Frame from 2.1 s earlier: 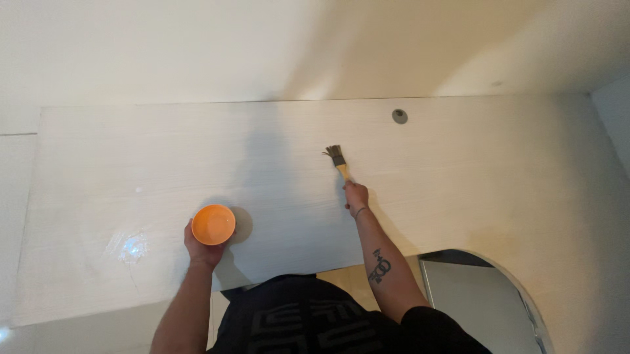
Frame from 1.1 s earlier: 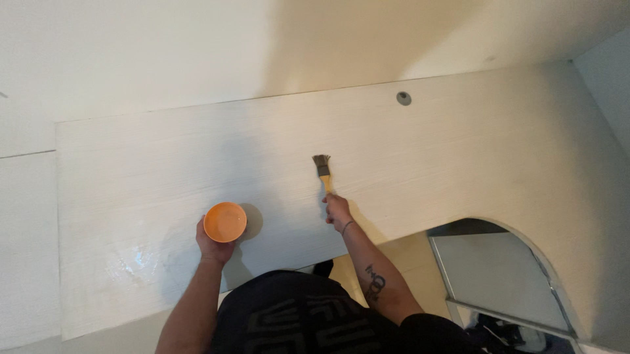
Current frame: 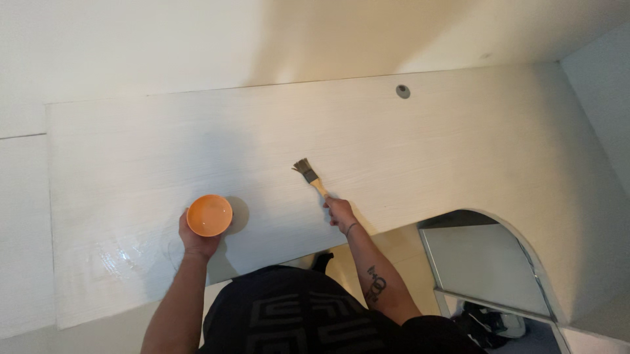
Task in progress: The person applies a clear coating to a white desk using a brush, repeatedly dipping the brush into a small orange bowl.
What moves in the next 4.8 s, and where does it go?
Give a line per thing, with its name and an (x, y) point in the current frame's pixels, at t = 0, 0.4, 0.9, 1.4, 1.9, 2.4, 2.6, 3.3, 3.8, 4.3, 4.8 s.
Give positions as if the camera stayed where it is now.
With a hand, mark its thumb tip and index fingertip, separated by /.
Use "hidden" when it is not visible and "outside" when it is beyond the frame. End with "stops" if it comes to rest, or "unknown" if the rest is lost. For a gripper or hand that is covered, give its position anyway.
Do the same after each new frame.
small orange bowl: (210, 215) (199, 217) (191, 218) (202, 218) (204, 220) (215, 216) (214, 218) (220, 219) (209, 215) (202, 214) (196, 218)
paintbrush with wooden handle: (314, 182) (322, 178) (332, 169) (336, 174) (313, 184) (255, 197) (242, 212) (239, 204) (296, 158) (306, 144) (279, 143)
left hand: (186, 211)/(206, 200) (174, 215)/(192, 202) (165, 218)/(184, 202) (178, 215)/(196, 205) (180, 213)/(199, 205) (190, 208)/(210, 201) (192, 208)/(213, 200) (196, 211)/(217, 203) (185, 209)/(206, 199) (176, 211)/(197, 199) (171, 215)/(192, 203)
right hand: (326, 196)/(325, 207) (334, 192)/(332, 203) (339, 185)/(337, 194) (339, 190)/(333, 197) (316, 203)/(312, 210) (274, 213)/(273, 218) (264, 222)/(267, 223) (262, 214)/(265, 215) (304, 174)/(297, 178) (308, 156)/(302, 163) (284, 155)/(278, 163)

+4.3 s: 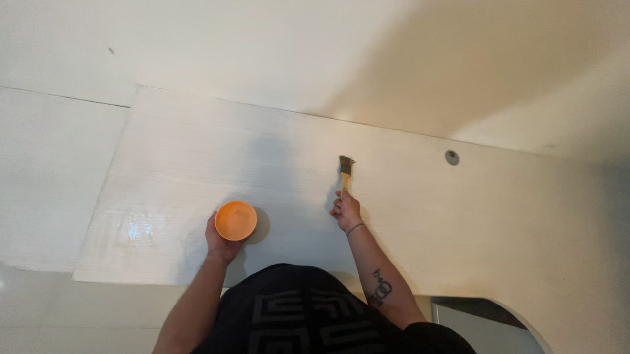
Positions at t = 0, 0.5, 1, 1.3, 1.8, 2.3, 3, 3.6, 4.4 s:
paintbrush with wooden handle: (345, 177) (321, 170) (311, 175) (320, 178) (345, 183) (372, 188) (320, 187) (316, 189) (372, 192)
right hand: (345, 189)/(337, 194) (323, 183)/(316, 189) (314, 190)/(307, 197) (323, 191)/(317, 199) (348, 197)/(340, 202) (373, 198)/(364, 202) (324, 201)/(317, 207) (325, 204)/(318, 212) (375, 202)/(367, 206)

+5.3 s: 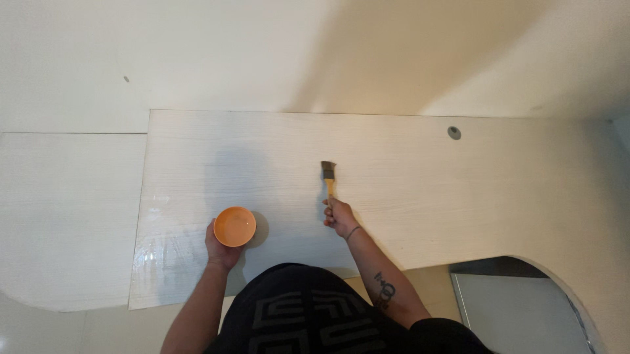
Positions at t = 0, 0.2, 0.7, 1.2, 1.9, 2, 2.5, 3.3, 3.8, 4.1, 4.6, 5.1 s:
paintbrush with wooden handle: (330, 183) (316, 184) (315, 191) (342, 188) (372, 192) (367, 194) (328, 197) (357, 200) (386, 198) (380, 204) (343, 203) (330, 211)
right hand: (330, 197)/(324, 203) (317, 201)/(312, 205) (322, 207)/(316, 215) (353, 203)/(345, 210) (373, 206)/(365, 209) (368, 208)/(360, 212) (333, 215)/(327, 222) (368, 216)/(362, 223) (391, 211)/(382, 216) (380, 219)/(374, 224) (342, 220)/(336, 227) (341, 231)/(335, 239)

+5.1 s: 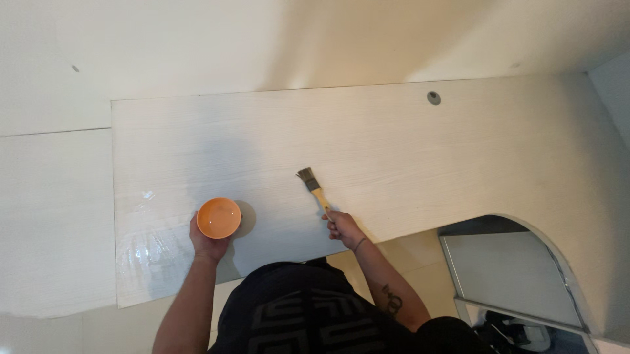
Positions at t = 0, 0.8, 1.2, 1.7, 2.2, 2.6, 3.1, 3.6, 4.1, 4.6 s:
paintbrush with wooden handle: (316, 192) (368, 184) (357, 190) (334, 202) (379, 200) (367, 179) (333, 156) (266, 160) (279, 154) (312, 145)
left hand: (195, 213)/(215, 202) (188, 217)/(209, 205) (194, 215)/(214, 205) (206, 212)/(227, 202) (205, 214)/(225, 204) (200, 216)/(218, 207) (192, 219)/(209, 210) (189, 217)/(208, 208) stops
right hand: (329, 210)/(324, 219) (377, 201)/(370, 206) (360, 209)/(353, 216) (346, 222)/(342, 233) (384, 218)/(378, 225) (368, 194)/(362, 197) (334, 169)/(329, 175) (278, 179)/(275, 184) (294, 173)/(291, 180) (321, 157)/(317, 168)

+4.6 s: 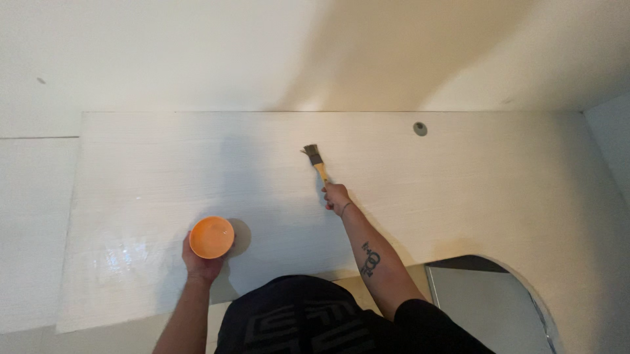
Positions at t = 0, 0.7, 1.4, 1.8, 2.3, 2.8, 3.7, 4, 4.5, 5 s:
small orange bowl: (212, 237) (226, 234) (219, 234) (214, 237) (214, 240) (203, 237) (205, 234) (205, 237) (206, 236) (203, 229)
paintbrush with wooden handle: (319, 167) (349, 165) (379, 166) (365, 166) (320, 164) (287, 167) (332, 174) (363, 171) (379, 176) (310, 181)
left hand: (188, 232)/(210, 221) (204, 227)/(226, 218) (196, 229)/(216, 218) (192, 230)/(213, 221) (192, 231)/(213, 225) (180, 232)/(201, 222) (181, 232)/(201, 219) (183, 234)/(203, 221) (183, 234)/(202, 220) (180, 226)/(201, 214)
right hand: (327, 180)/(322, 190) (353, 180)/(347, 188) (379, 178)/(372, 185) (359, 176)/(351, 184) (314, 177)/(308, 189) (284, 183)/(282, 196) (344, 189)/(340, 201) (371, 183)/(367, 196) (378, 185)/(370, 198) (314, 197)/(312, 212)

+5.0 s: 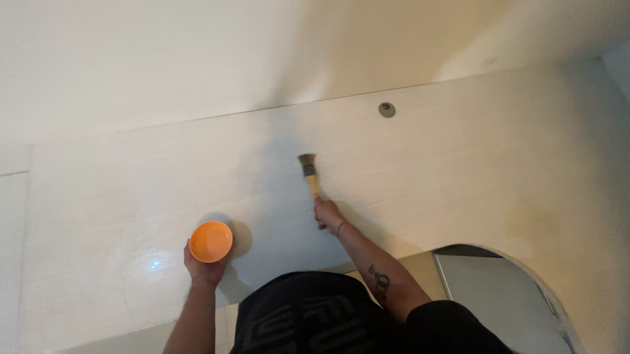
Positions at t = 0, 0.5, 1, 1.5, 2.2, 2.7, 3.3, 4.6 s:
paintbrush with wooden handle: (311, 178) (321, 177) (363, 168) (332, 182) (331, 177) (381, 172) (338, 184) (344, 185)
right hand: (317, 194)/(317, 209) (330, 194)/(330, 211) (365, 183)/(360, 196) (336, 198)/(335, 214) (342, 195)/(341, 212) (382, 187)/(375, 202) (338, 202)/(333, 217) (350, 203)/(342, 211)

